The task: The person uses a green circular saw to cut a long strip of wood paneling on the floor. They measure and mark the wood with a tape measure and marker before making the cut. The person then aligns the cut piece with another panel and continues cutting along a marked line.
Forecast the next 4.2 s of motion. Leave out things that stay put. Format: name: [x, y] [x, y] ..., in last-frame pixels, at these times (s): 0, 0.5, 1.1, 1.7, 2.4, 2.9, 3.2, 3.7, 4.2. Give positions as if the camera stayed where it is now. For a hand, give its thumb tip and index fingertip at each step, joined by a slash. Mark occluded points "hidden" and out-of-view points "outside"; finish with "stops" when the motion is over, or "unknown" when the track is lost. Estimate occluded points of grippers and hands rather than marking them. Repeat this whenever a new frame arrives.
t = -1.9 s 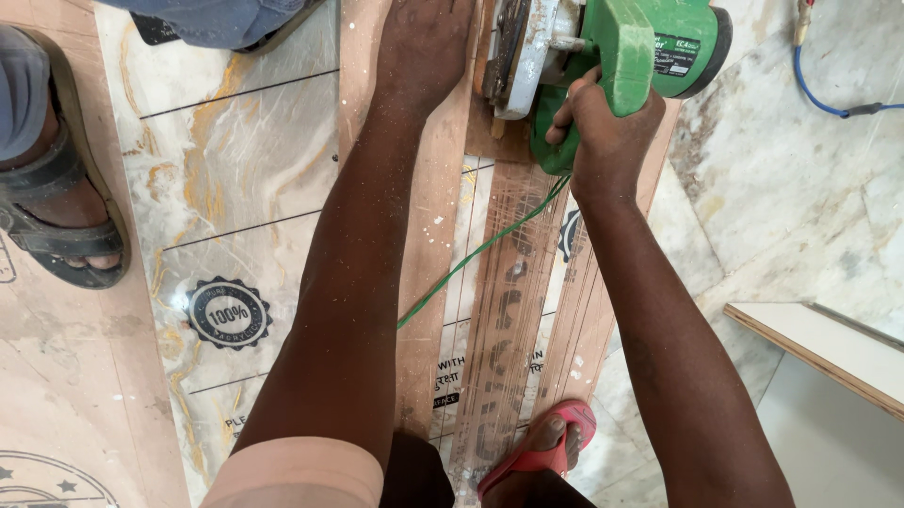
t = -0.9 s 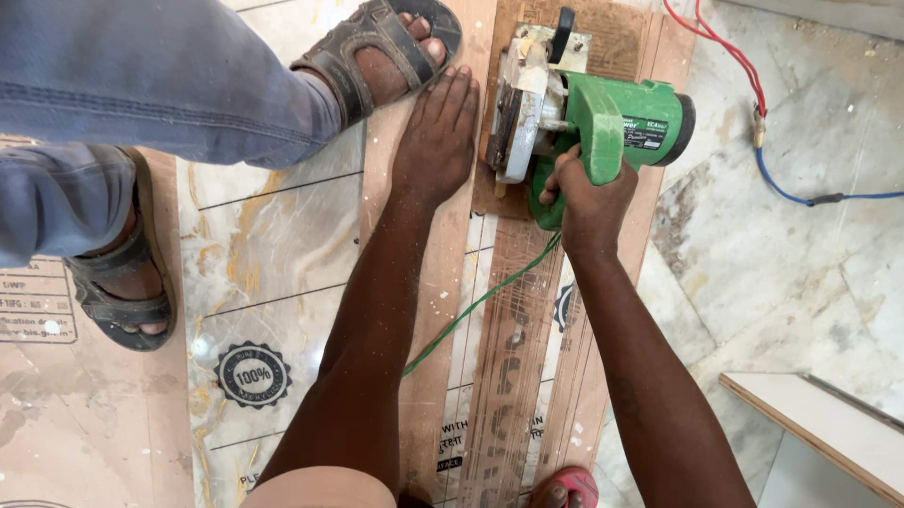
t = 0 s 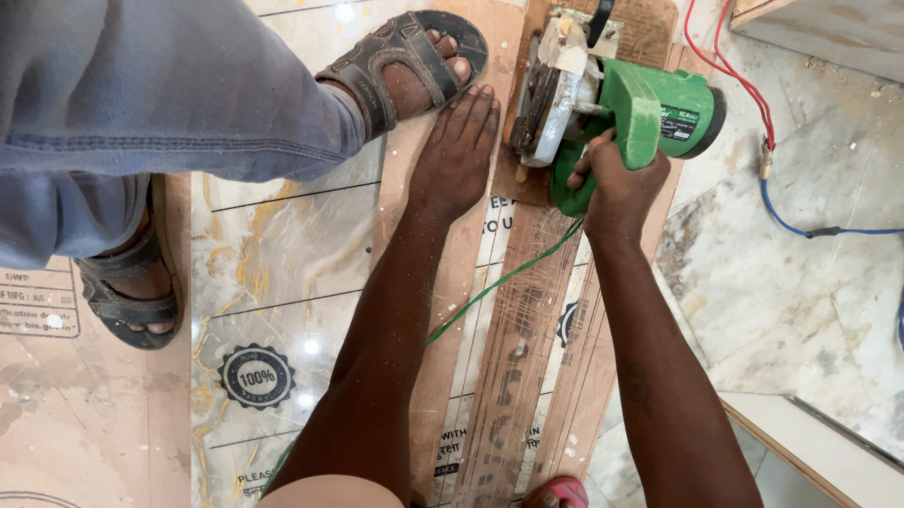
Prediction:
green circular saw: [607, 106] [597, 117] [563, 88] [535, 92] [528, 72] [530, 47] [527, 40] [588, 25] outside
left hand: [485, 143]/[491, 100] [475, 180]/[478, 139] [465, 191]/[462, 146] [453, 208]/[447, 167] [452, 206]/[442, 165] [454, 199]/[446, 155] [451, 197]/[444, 153] [463, 182]/[465, 135] [558, 107]/[586, 52]
right hand: [599, 141]/[596, 142] [590, 150]/[587, 151] [572, 124]/[575, 120] [555, 120]/[554, 114] [549, 97]/[549, 89] [552, 72]/[555, 63] [551, 66]/[551, 64] [607, 58]/[604, 35] outside

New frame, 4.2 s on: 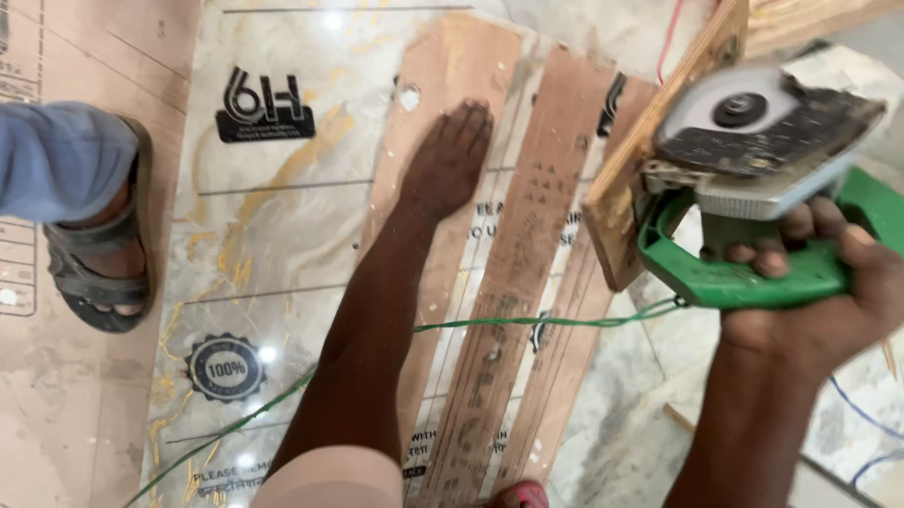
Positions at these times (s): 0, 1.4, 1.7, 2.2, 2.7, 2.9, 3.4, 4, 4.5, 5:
green circular saw: [749, 176] hidden hidden hidden hidden hidden hidden hidden outside outside
green power cord: [508, 322] hidden hidden hidden hidden hidden hidden hidden outside outside
right hand: [852, 239]/[819, 229] outside outside outside outside outside unknown

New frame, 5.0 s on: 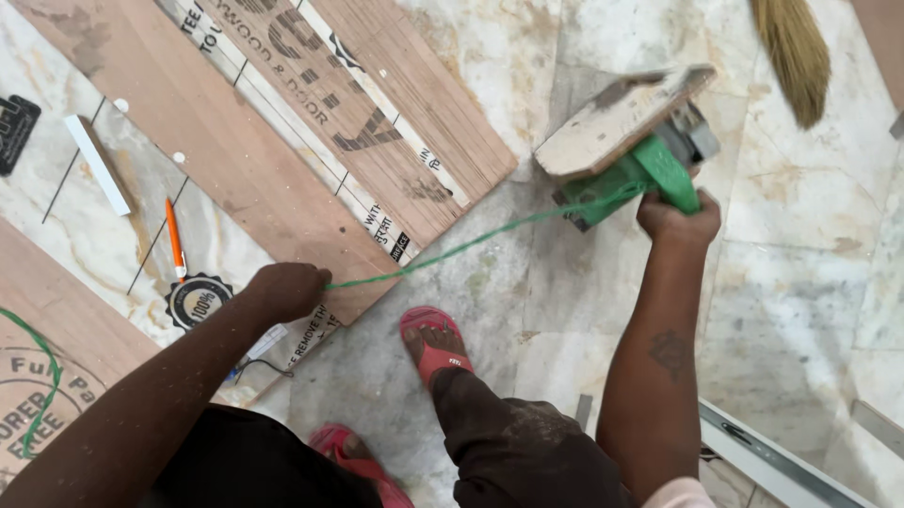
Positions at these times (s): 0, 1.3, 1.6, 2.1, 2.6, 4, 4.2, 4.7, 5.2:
green circular saw: [633, 152] [546, 143] stops
green power cord: [346, 284] [347, 339] stops
blue tape measure: [234, 371] [234, 371] [234, 371] [266, 288] [283, 261] [361, 196] [354, 186] [366, 185] [380, 201]
orange marking pen: [175, 236] [175, 236] [175, 236] [132, 155] [304, 120] [460, 148] [420, 149] [348, 181] [455, 124]
short white strip: [97, 165] outside outside hidden hidden hidden hidden hidden hidden
long thin cut panel strip: hidden hidden hidden hidden hidden [421, 89] [417, 92] [416, 106] [456, 67]
left hand: [316, 295]/[318, 289] outside outside [213, 307]/[202, 275] [263, 288]/[258, 253] [362, 213]/[346, 181] [354, 177]/[341, 171] [354, 182]/[345, 160] [368, 222]/[353, 184]
right hand: [706, 190]/[696, 170] [529, 265]/[527, 282] [383, 201]/[391, 195] [230, 188]/[226, 186] [365, 142]/[365, 121] [464, 143]/[474, 133] [429, 152]/[434, 148] [349, 183]/[359, 174] [472, 137]/[479, 112]

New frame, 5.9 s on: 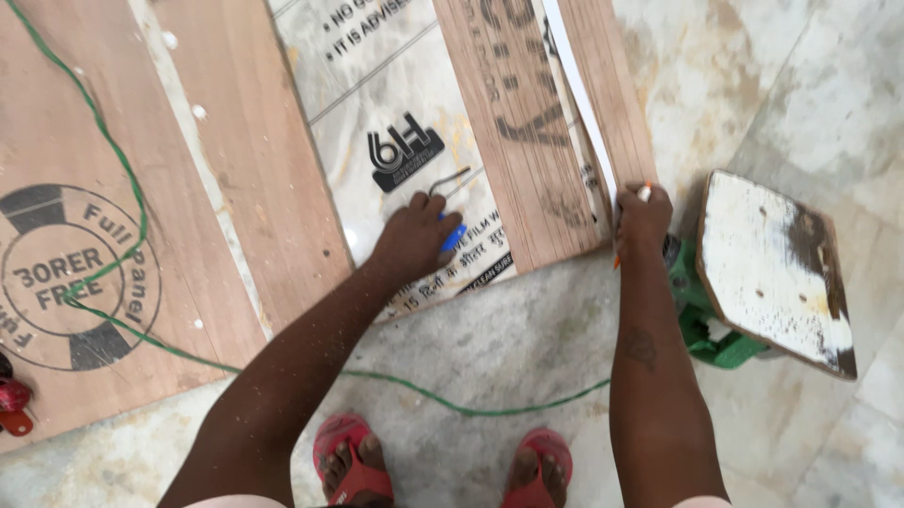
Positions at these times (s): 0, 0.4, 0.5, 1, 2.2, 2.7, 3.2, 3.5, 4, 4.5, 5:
blue tape measure: [452, 237] [450, 226] [452, 224] [454, 225] [457, 230] [428, 268] [427, 278] stops
orange marking pen: [638, 200] [624, 178] [628, 180] [629, 172] [499, 238] [530, 226] [526, 226] [526, 225] [526, 226] [560, 228] [551, 235]
long thin cut panel strip: [579, 96] [562, 12] [562, 12] [575, 10] [603, 152] hidden hidden hidden hidden hidden hidden
left hand: [447, 256]/[457, 217] [446, 248]/[459, 213] [447, 247]/[459, 212] [449, 249]/[461, 213] [462, 241]/[457, 217] [443, 242]/[437, 237] [441, 238]/[438, 239] [442, 243]/[441, 240] stops
right hand: [620, 194]/[626, 188] [610, 177]/[624, 177] [613, 180]/[623, 179] [618, 176]/[633, 170] [480, 233]/[481, 228] [513, 227]/[515, 225] [510, 229]/[512, 227] [510, 228]/[512, 229] [510, 229]/[511, 230] [601, 202]/[568, 217] [581, 211]/[558, 222]

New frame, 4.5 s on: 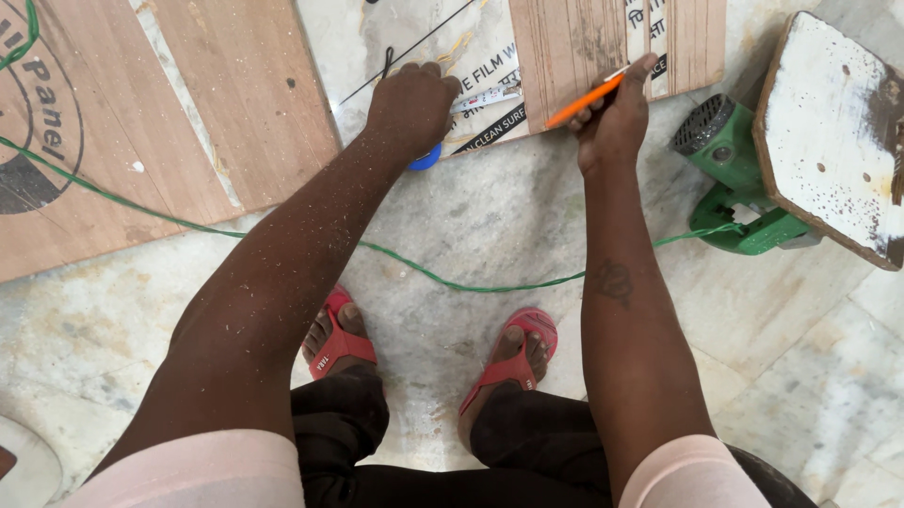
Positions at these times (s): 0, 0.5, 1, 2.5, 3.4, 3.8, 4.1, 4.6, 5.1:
orange marking pen: [590, 96] [579, 106] [583, 102] [547, 109] [548, 110] [546, 109] [546, 109] [546, 107] [631, 85]
right hand: [652, 61]/[603, 82] [624, 72]/[589, 89] [600, 76]/[583, 94] [507, 110]/[514, 107] [507, 109]/[514, 110] [507, 110]/[513, 109] [508, 110]/[514, 110] [508, 108]/[514, 108] [590, 55]/[584, 48]

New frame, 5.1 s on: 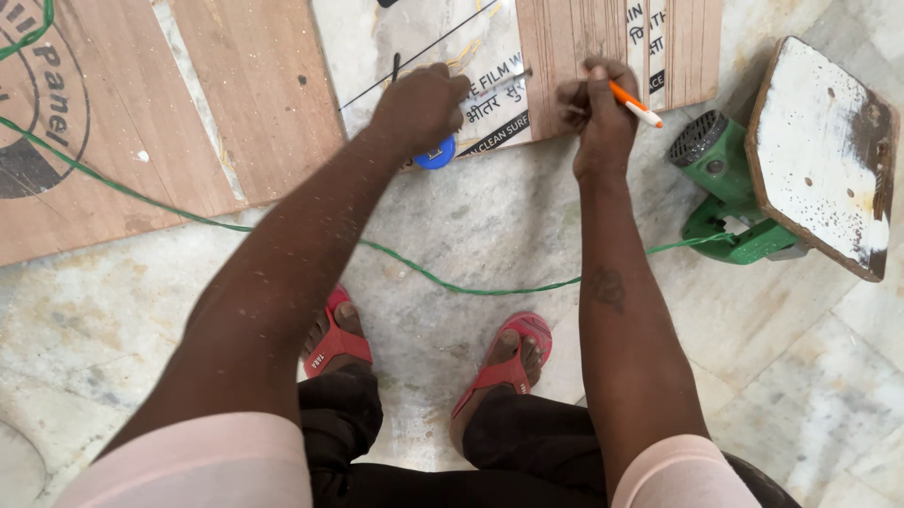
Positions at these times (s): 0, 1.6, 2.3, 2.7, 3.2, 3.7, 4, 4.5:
blue tape measure: [434, 151] outside hidden hidden hidden hidden hidden hidden
orange marking pen: [630, 102] hidden outside hidden hidden hidden hidden hidden
long plain plywood plank: [257, 92] [257, 92] [257, 92] [257, 92] [257, 92] outside outside [266, 24]
left hand: [454, 108]/[456, 94] [320, 47]/outside [312, 29]/outside [316, 22]/outside [336, 42]/outside [323, 102]/[217, 67] [336, 114]/[244, 76] [442, 141]/[430, 51]
right hand: [590, 71]/[585, 65] outside outside outside outside [361, 100]/[363, 31] [393, 104]/[383, 58] [573, 19]/outside

